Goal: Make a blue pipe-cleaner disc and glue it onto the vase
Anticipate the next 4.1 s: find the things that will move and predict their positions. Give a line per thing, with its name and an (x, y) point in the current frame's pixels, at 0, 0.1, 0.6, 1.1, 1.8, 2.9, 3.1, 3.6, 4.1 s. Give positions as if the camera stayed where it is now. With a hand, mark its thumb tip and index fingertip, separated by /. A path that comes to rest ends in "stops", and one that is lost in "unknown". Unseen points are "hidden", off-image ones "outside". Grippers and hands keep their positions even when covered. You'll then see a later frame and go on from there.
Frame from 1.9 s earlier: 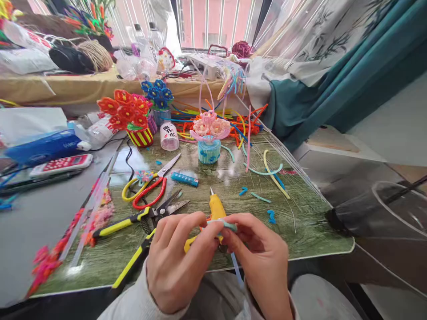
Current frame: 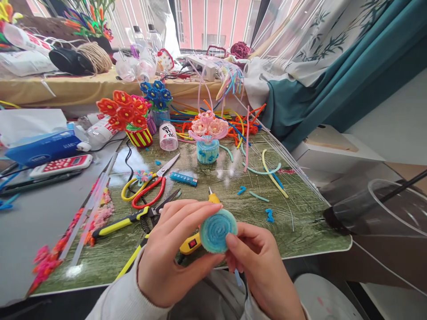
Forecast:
blue coiled pipe-cleaner disc: (218, 231) (218, 231) (217, 230) (218, 233) (222, 234) (219, 232) (214, 230) (203, 237) (196, 244)
left hand: (218, 246)/(220, 209) (217, 244)/(220, 209) (217, 246)/(220, 208) (217, 242)/(221, 208) (215, 238)/(215, 245) (214, 247)/(216, 246) (208, 244)/(211, 243) (195, 230)/(198, 238) (182, 237)/(190, 249)
right hand: (224, 239)/(219, 251) (223, 237)/(220, 249) (221, 236)/(221, 250) (217, 254)/(212, 245) (222, 257)/(218, 251) (222, 256)/(215, 249) (218, 251)/(211, 247) (205, 261)/(205, 257) (200, 266)/(201, 260)

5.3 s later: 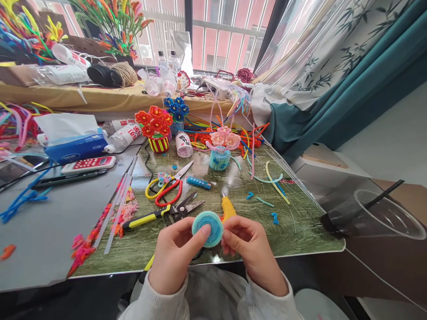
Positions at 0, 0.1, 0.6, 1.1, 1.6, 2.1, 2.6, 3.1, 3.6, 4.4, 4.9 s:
blue coiled pipe-cleaner disc: (207, 229) (208, 228) (209, 230) (213, 231) (216, 236) (214, 236) (211, 236) (210, 236) (212, 237) (213, 240) (210, 235)
left hand: (216, 227)/(213, 230) (217, 225)/(214, 225) (218, 230)/(215, 226) (219, 233)/(217, 226) (222, 239)/(224, 231) (222, 232)/(223, 233) (220, 232)/(220, 233) (219, 232)/(219, 233) (221, 232)/(220, 234) (223, 235)/(220, 239) (218, 228)/(215, 230)
right hand: (220, 236)/(222, 237) (220, 229)/(220, 231) (222, 231)/(219, 224) (226, 229)/(224, 230) (229, 235)/(228, 238) (233, 235)/(227, 236) (229, 234)/(222, 235) (220, 235)/(220, 238) (222, 233)/(225, 236) (228, 224)/(218, 227) (253, 217)/(253, 210)

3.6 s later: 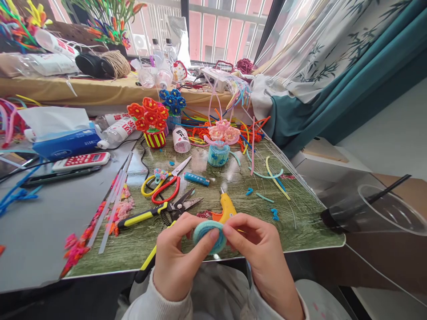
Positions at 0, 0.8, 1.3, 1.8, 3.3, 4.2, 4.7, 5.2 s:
blue coiled pipe-cleaner disc: (209, 236) (210, 240) (207, 235) (201, 232) (208, 235) (207, 232) (210, 232) (212, 233)
left hand: (219, 232)/(218, 233) (221, 235)/(218, 238) (215, 227)/(213, 229) (211, 225)/(209, 224) (207, 224)/(207, 224) (206, 223)/(203, 222) (206, 221)/(207, 219) (215, 227)/(215, 226)
right hand: (220, 233)/(223, 236) (226, 224)/(216, 226) (253, 215)/(253, 208) (218, 231)/(215, 227) (215, 229)/(207, 223) (215, 226)/(211, 215) (217, 221)/(215, 213) (220, 223)/(219, 221)

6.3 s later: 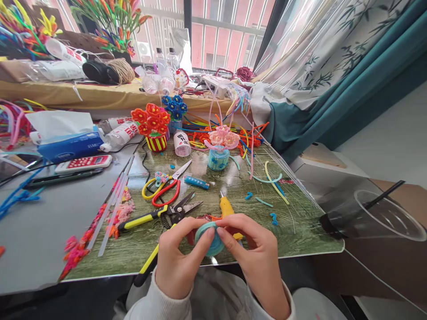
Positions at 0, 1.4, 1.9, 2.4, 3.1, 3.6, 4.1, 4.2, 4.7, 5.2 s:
left hand: (213, 231)/(214, 230) (207, 226)/(206, 224) (209, 227)/(207, 227) (213, 231)/(215, 232) (207, 229)/(212, 222) (208, 229)/(207, 221) (210, 231)/(210, 225) (210, 232)/(210, 226) (210, 232)/(211, 229) (209, 228)/(203, 219)
right hand: (218, 231)/(214, 228) (216, 229)/(208, 220) (217, 224)/(209, 221) (215, 228)/(215, 231) (213, 226)/(211, 228) (214, 229)/(212, 231) (214, 225)/(211, 230) (214, 225)/(211, 230) (213, 226)/(211, 231) (222, 223)/(215, 221)

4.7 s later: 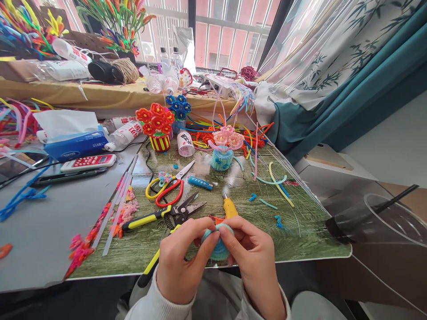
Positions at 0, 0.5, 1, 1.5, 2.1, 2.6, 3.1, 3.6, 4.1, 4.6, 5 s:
blue coiled pipe-cleaner disc: (218, 242) (219, 235) (222, 226) (216, 232) (219, 239) (217, 249) (215, 244) (214, 241) (211, 235) (214, 249) (220, 237)
left hand: (215, 234)/(216, 231) (214, 230)/(208, 220) (168, 216)/(166, 238) (224, 249)/(221, 240) (166, 225)/(168, 233) (209, 243)/(209, 243) (215, 236)/(216, 236) (214, 233)/(214, 232) (212, 229)/(213, 232) (213, 229)/(215, 235) (217, 233)/(213, 233)
right hand: (218, 228)/(216, 233) (227, 225)/(220, 223) (231, 222)/(222, 233) (224, 232)/(215, 236) (227, 233)/(218, 231) (218, 245)/(212, 228) (218, 241)/(214, 227) (217, 236)/(216, 222) (220, 233)/(215, 218) (222, 242)/(218, 241) (236, 225)/(226, 234)

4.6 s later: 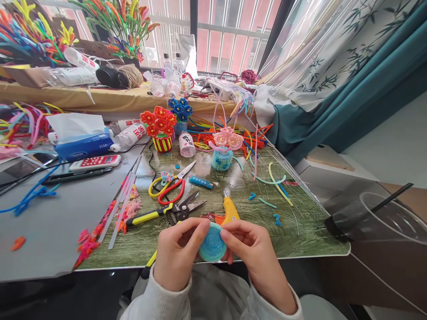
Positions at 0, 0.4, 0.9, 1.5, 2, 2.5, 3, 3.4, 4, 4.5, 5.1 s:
blue coiled pipe-cleaner disc: (212, 242) (218, 230) (210, 237) (210, 233) (212, 233) (211, 234) (216, 236) (212, 228) (219, 231) stops
left hand: (211, 223)/(213, 230) (215, 226)/(212, 227) (220, 231)/(216, 233) (214, 230)/(212, 216) (211, 230)/(216, 216) (210, 230)/(212, 214) (212, 232)/(216, 221) (210, 226)/(210, 208) (215, 232)/(218, 216) (217, 231)/(219, 216) (215, 232)/(221, 219)
right hand: (220, 235)/(217, 235) (233, 220)/(224, 229) (216, 233)/(218, 234) (217, 225)/(215, 226) (220, 223)/(218, 225) (217, 223)/(215, 226) (222, 223)/(219, 225) (219, 230)/(214, 226) (221, 221)/(216, 224) (223, 221)/(220, 221) (221, 223)/(218, 220)

